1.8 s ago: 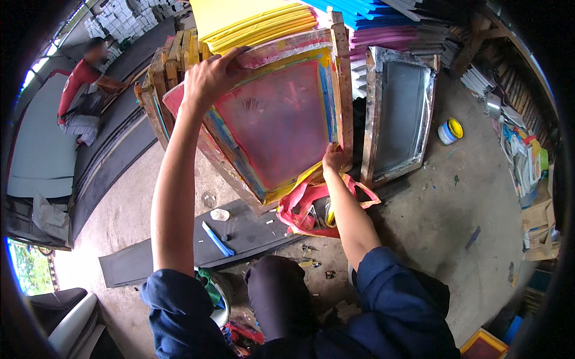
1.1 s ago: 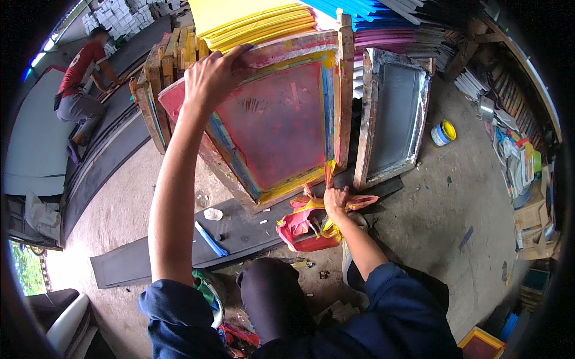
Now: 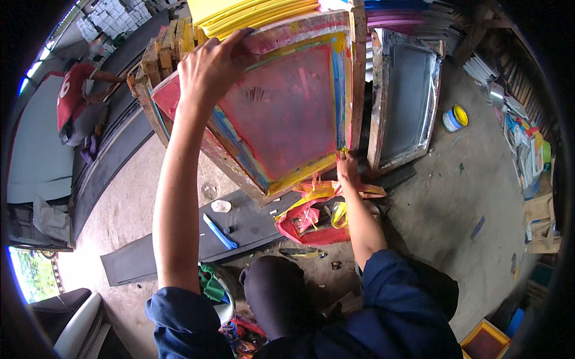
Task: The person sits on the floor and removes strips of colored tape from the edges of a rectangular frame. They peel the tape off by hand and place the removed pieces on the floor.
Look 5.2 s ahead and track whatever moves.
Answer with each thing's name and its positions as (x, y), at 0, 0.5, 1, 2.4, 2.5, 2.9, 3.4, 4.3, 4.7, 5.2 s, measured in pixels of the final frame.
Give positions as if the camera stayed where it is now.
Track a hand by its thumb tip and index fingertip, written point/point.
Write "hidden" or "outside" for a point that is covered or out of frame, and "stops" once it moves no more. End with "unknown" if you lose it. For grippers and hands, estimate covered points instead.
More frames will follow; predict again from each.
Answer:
wooden screen-printing frame with pink mesh: (280, 109) (277, 108) (276, 109) (285, 121) (281, 122) (291, 119) (294, 123) (276, 130) (279, 121) (276, 115)
left hand: (252, 58)/(246, 34) (242, 59)/(232, 35) (245, 61)/(236, 36) (262, 64)/(254, 38) (259, 66)/(250, 41) (266, 60)/(257, 35) (272, 65)/(266, 37) (240, 71)/(231, 49) (248, 60)/(240, 33) (237, 65)/(230, 32)
right hand: (340, 150)/(343, 154) (346, 159)/(344, 162) (339, 151)/(343, 148) (345, 152)/(345, 159) (338, 156)/(338, 163) (349, 150)/(349, 156) (350, 160)/(346, 168) (337, 163)/(337, 163) (331, 159)/(333, 160) (322, 161)/(331, 149)

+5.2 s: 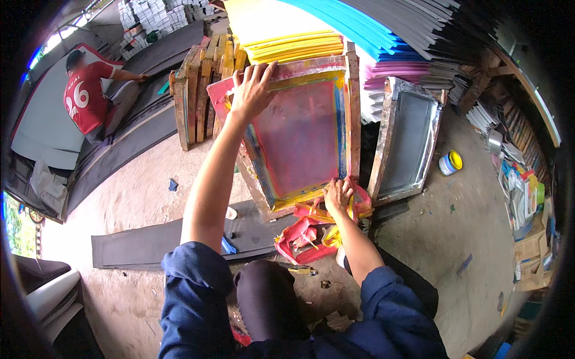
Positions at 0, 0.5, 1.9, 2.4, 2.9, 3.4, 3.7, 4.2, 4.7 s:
tangled bunch of red and yellow tape: (313, 229) (319, 229) (289, 232) (294, 235) (312, 231) (312, 228) (318, 232) (323, 232) (331, 228)
left hand: (274, 91)/(275, 63) (281, 211)/(250, 193) (280, 211)/(254, 193) (281, 214)/(256, 191) (276, 213)/(260, 189) (259, 207)/(241, 189) (241, 205)/(229, 191) (259, 205)/(261, 194) (329, 211)/(330, 197)
right hand: (326, 189)/(335, 179) (329, 188)/(331, 184) (314, 218)/(317, 216) (359, 183)/(365, 174) (290, 211)/(289, 206) (338, 170)/(334, 166) (351, 187)/(344, 183) (352, 208)/(350, 205) (358, 196)/(362, 195)

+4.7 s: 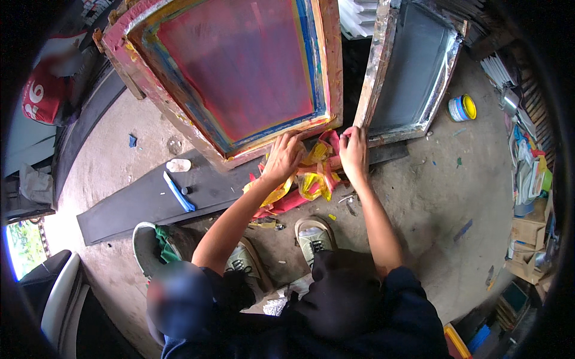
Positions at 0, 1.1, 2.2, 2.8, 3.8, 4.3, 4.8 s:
wooden screen-printing frame with pink mesh: (241, 65) (241, 65) (241, 65) (241, 65) (244, 60) (233, 53) (240, 55)
narrow strip of yellow and pink tape: hidden (346, 88) outside (361, 41) (416, 10) outside outside
left hand: (302, 154)/(303, 135) (310, 136)/(322, 124) (305, 113)/(309, 101) (329, 28)/(317, 22) (323, 28)/(314, 23) outside outside
right hand: (343, 135)/(349, 134) (365, 92)/(366, 88) unknown

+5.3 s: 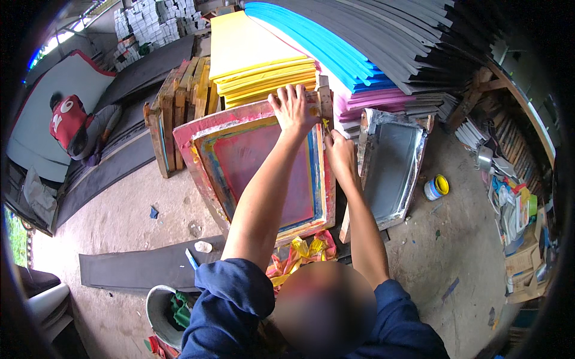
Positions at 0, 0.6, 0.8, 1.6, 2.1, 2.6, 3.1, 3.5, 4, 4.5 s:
wooden screen-printing frame with pink mesh: (265, 178) (267, 177) (267, 176) (269, 176) (263, 175) (267, 174) (271, 177) (265, 181) (281, 178) (273, 175)
narrow strip of yellow and pink tape: (328, 132) (330, 141) (331, 144) (334, 150) (346, 120) (339, 114) (357, 168) (332, 139) (341, 158) hidden
left hand: (315, 118)/(298, 85) (312, 115)/(299, 86) (317, 119)/(301, 87) (318, 120)/(302, 90) (313, 114)/(288, 82) (314, 109)/(299, 82) (315, 114)/(290, 88) (300, 118)/(287, 85) (239, 218)/(216, 194) (227, 209)/(208, 184)
right hand: (328, 135)/(332, 141) (331, 146)/(331, 149) (331, 150)/(332, 153) (336, 161)/(336, 165) (342, 131)/(343, 126) (338, 111)/(334, 115) (354, 168)/(352, 174) (326, 137)/(330, 140) (334, 162)/(344, 155) (338, 161)/(346, 157)

